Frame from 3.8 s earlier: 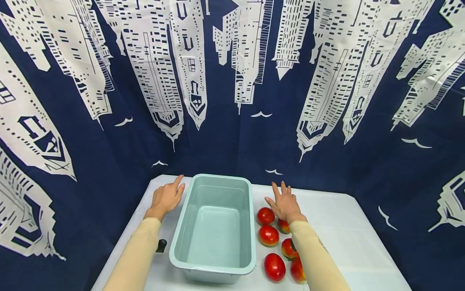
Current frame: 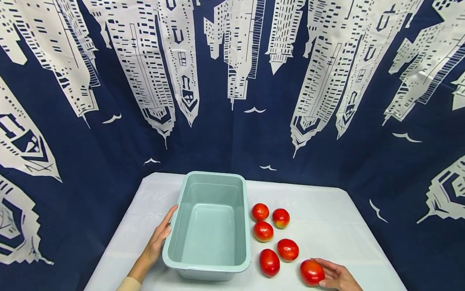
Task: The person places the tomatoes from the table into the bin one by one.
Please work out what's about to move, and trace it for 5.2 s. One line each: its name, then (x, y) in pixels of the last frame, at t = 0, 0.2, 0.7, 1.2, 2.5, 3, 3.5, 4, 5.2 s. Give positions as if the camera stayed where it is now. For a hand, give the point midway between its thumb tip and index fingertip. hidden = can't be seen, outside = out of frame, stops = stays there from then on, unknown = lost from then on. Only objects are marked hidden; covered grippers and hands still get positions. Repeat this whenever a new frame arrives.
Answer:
red tomato: hidden (312, 272) (319, 254) (307, 228) (252, 207) (233, 207) (204, 265) stops

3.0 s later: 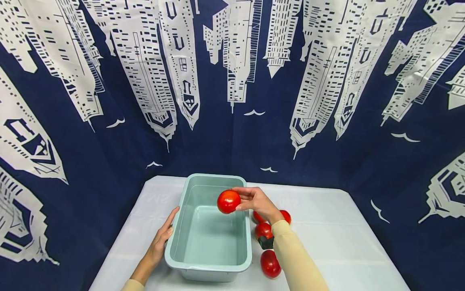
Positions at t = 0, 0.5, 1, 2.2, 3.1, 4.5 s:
red tomato: (229, 201) (219, 260) stops
red tomato: (263, 230) (263, 230) (263, 230) (263, 230) (263, 234) (257, 196)
right hand: (238, 198) (236, 195) (243, 195) (271, 220) (268, 233) (266, 195)

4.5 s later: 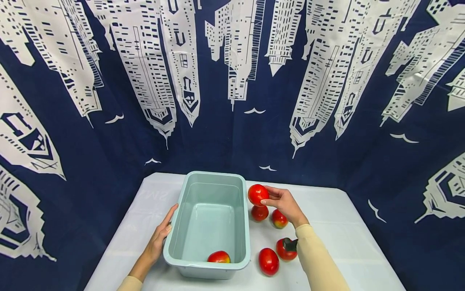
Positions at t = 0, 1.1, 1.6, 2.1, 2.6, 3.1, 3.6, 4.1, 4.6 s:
red tomato: (258, 195) (231, 181) (221, 181) (211, 184) (198, 244) stops
right hand: (265, 193) (235, 180) (221, 179) (210, 183) (214, 184) (226, 182) (247, 180) (277, 191) (290, 203)

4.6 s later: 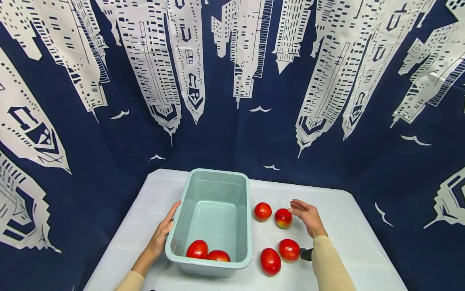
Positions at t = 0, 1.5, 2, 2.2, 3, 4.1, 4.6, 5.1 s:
red tomato with yellow top: (283, 218) (283, 217) (289, 209) (291, 202) (272, 182) (220, 174) (209, 181) (206, 180)
right hand: (295, 203) (294, 217) (299, 208) (302, 202) (284, 181) (230, 173) (220, 180) (217, 178)

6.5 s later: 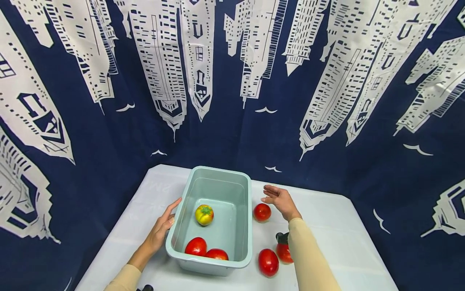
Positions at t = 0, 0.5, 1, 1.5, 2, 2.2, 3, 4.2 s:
red tomato: (262, 212) (262, 212) (265, 211) (268, 208) (271, 195) (268, 189) (251, 176) (215, 173)
right hand: (268, 191) (271, 204) (270, 211) (272, 207) (275, 192) (273, 188) (259, 174) (226, 169)

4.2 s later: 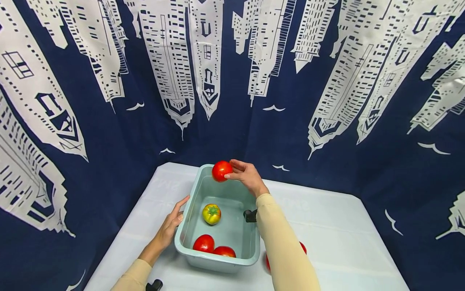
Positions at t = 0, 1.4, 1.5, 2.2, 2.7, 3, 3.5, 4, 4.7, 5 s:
red tomato: (222, 171) (209, 205) stops
red tomato: (303, 248) (303, 248) (303, 248) (303, 248) (303, 248) (303, 248) (300, 251) (296, 239) (301, 202) (289, 193)
right hand: (234, 168) (275, 179) (278, 180) (300, 206) (304, 227) (306, 241) (305, 248) (302, 235) (302, 199) (290, 189)

